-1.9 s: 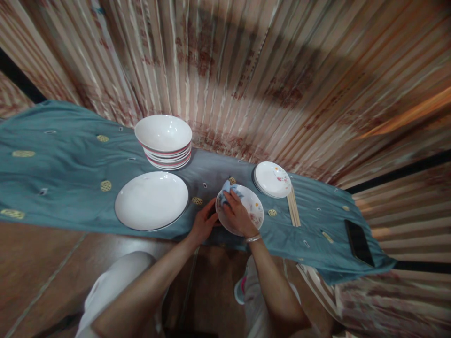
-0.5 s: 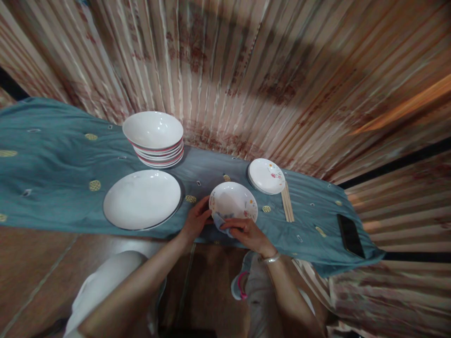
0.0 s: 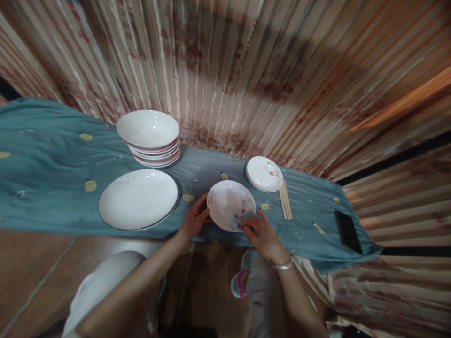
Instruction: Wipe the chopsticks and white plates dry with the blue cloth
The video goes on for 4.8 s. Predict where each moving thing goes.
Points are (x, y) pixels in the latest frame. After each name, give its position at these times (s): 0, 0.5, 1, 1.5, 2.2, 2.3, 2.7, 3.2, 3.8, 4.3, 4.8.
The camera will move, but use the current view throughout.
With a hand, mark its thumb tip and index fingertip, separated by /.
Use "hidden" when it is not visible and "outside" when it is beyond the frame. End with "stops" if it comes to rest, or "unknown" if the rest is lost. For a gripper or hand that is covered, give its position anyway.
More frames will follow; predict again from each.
blue cloth: (245, 220) (248, 203) (245, 190) (238, 184) (218, 188) (216, 190) (214, 204) (228, 225) (266, 211) (272, 211) (278, 195)
white plate with floral pattern: (231, 206) (231, 206) (230, 206) (229, 206) (231, 206) (231, 206) (231, 205) (232, 206) (233, 207) (236, 206) (255, 218)
left hand: (213, 209)/(213, 195) (214, 208)/(212, 195) (213, 209)/(212, 195) (213, 210)/(212, 196) (213, 210)/(213, 195) (213, 210)/(213, 195) (213, 211)/(212, 195) (215, 210)/(214, 196) (224, 222)/(223, 203) (235, 228)/(243, 231) (248, 220)/(245, 213)
right hand: (245, 227)/(238, 233) (252, 215)/(243, 208) (247, 205)/(242, 191) (238, 198)/(234, 184) (220, 199)/(216, 185) (218, 200)/(214, 187) (215, 211)/(207, 200) (229, 229)/(221, 228) (276, 208)/(269, 206) (282, 207)/(275, 203) (282, 201)/(279, 190)

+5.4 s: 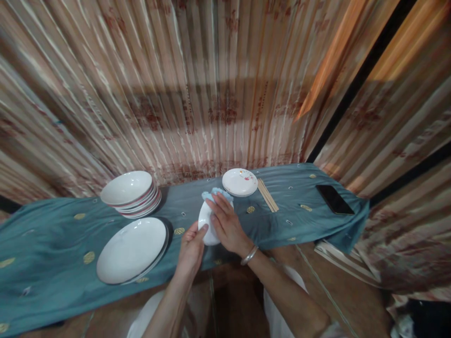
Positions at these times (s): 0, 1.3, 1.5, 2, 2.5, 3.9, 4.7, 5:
blue cloth: (217, 195) (229, 211) (225, 216) (217, 221) (218, 212) (213, 217) (227, 196) (229, 206)
left hand: (211, 225)/(211, 219) (202, 221)/(202, 216) (199, 220)/(198, 215) (199, 220)/(197, 214) (206, 223)/(206, 215) (207, 220)/(205, 217) (205, 219)/(206, 217) (197, 216)/(201, 217)
right hand: (214, 217)/(206, 200) (225, 219)/(230, 205) (220, 229)/(225, 212) (211, 247)/(212, 223) (212, 230)/(215, 207) (212, 241)/(204, 221) (229, 202)/(226, 190) (234, 203)/(231, 194)

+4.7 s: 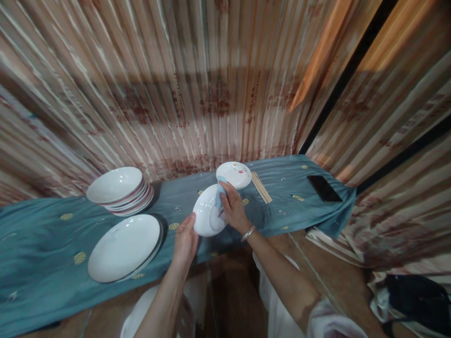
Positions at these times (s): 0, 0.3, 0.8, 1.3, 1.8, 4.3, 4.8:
blue cloth: (221, 190) (223, 199) (219, 207) (218, 214) (209, 223) (217, 193) (219, 206)
white plate with floral pattern: (211, 210) (207, 209) (201, 214) (199, 218) (200, 218) (211, 214) (205, 216)
left hand: (198, 213)/(200, 211) (191, 211)/(195, 211) (182, 217)/(187, 209) (180, 220)/(184, 211) (181, 219)/(185, 210) (203, 220)/(207, 221) (195, 217)/(202, 217)
right hand: (223, 195)/(220, 183) (227, 196)/(225, 187) (219, 211)/(221, 200) (216, 227)/(217, 210) (211, 238)/(206, 219) (220, 195)/(214, 187) (221, 205)/(219, 197)

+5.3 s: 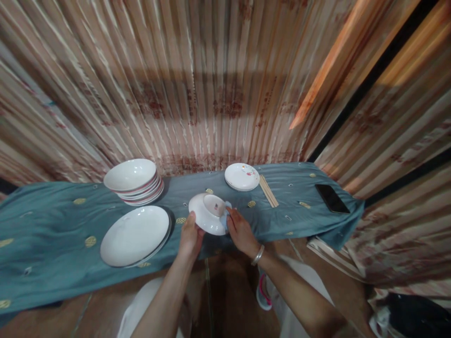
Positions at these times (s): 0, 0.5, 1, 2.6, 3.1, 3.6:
blue cloth: (226, 215) (227, 217) (248, 205) (246, 194) (248, 195) (242, 193)
white plate with floral pattern: (209, 213) (212, 210) (225, 199) (241, 175) stops
left hand: (195, 210)/(199, 209) (200, 207)/(203, 207) (228, 207)/(225, 201) (245, 195)/(233, 183) (246, 194)/(236, 184) (241, 196)/(232, 189)
right hand: (228, 218)/(224, 207) (226, 229)/(226, 206) (246, 209)/(246, 200) (250, 185)/(246, 188) (250, 184)/(246, 188) (244, 186)/(240, 189)

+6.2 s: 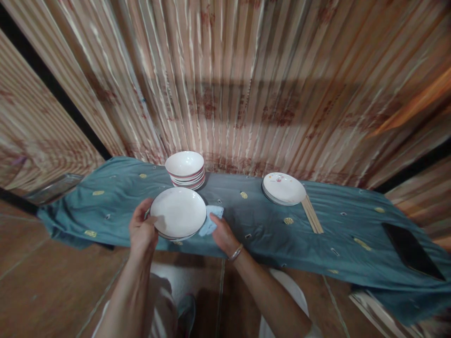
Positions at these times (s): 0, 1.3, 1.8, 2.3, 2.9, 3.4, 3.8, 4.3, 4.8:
blue cloth: (211, 220) (259, 215) (261, 222) (258, 206) (241, 205) (232, 227) (250, 231) (265, 215) (258, 208)
white plate with dark rim: (178, 212) (247, 219) stops
left hand: (157, 216)/(150, 201) (231, 216)/(232, 210) (230, 216)/(230, 211) (233, 219)/(231, 212) (234, 220)/(231, 212) (235, 223)/(233, 213) (233, 224)/(233, 211) stops
right hand: (210, 214)/(205, 212) (260, 222)/(261, 208) (258, 227)/(256, 228) (256, 211)/(250, 206) (234, 215)/(228, 204) (235, 229)/(226, 224) (248, 239)/(241, 239) (261, 221)/(255, 221) (251, 218)/(245, 210)

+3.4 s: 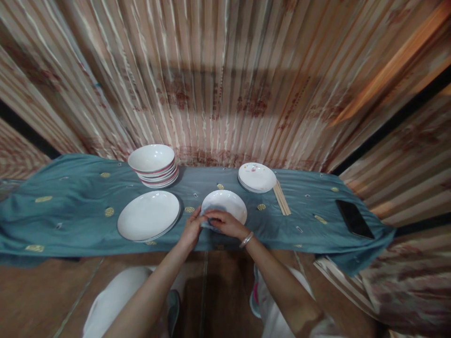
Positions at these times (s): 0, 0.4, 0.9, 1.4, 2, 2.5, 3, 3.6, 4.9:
blue cloth: (207, 221) (224, 222) (240, 205) (233, 199) (220, 205) (226, 219) (243, 209) (239, 207) (210, 199)
right hand: (210, 222)/(201, 219) (223, 230)/(216, 231) (236, 211)/(231, 212) (227, 210)/(221, 203) (214, 220)/(205, 214) (222, 229)/(216, 231) (237, 219)/(232, 218) (241, 212)/(237, 216) (209, 211)/(203, 199)

